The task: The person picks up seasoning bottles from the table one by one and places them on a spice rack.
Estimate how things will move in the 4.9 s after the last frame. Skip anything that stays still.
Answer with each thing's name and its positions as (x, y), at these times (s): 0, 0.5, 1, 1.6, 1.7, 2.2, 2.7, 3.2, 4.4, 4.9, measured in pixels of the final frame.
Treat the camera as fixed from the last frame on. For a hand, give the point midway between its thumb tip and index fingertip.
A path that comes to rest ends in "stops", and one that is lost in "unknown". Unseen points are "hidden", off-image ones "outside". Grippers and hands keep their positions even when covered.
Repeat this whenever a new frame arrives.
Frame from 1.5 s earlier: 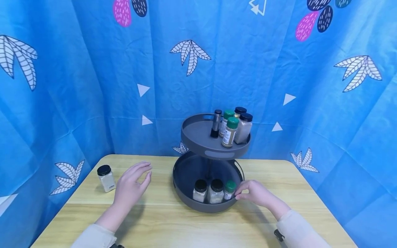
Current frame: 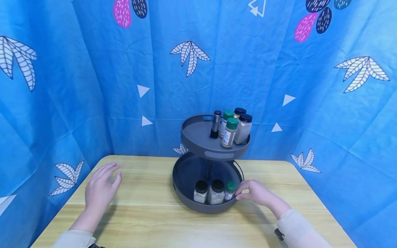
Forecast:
square black-capped jar of pale seasoning: (105, 177) (105, 177) (108, 179) (108, 179) (108, 179) (108, 179) (107, 179) (108, 178) (113, 179) (116, 178)
left hand: (117, 170) (110, 170) (106, 170) (105, 171) (105, 170) (105, 171) (104, 171) (104, 171) (111, 170) (115, 169)

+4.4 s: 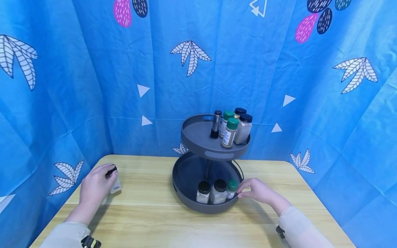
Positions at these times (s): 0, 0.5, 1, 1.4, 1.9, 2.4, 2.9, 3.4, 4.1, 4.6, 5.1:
square black-capped jar of pale seasoning: (114, 179) (117, 179) (122, 177) (126, 177) (132, 176) (140, 176) (147, 176) (156, 177) (164, 175) (174, 176) (182, 178)
left hand: (111, 170) (115, 169) (121, 168) (124, 168) (130, 167) (138, 168) (145, 168) (154, 169) (165, 169) (174, 170) (183, 172)

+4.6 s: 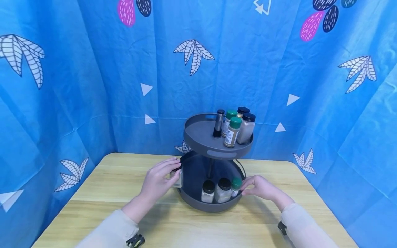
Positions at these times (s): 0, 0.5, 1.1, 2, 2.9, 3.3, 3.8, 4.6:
square black-capped jar of pale seasoning: (177, 174) (184, 176) (191, 180) (195, 187) stops
left hand: (177, 168) (186, 170) (193, 175) (197, 184) (196, 186) (195, 186) (194, 186) (188, 185)

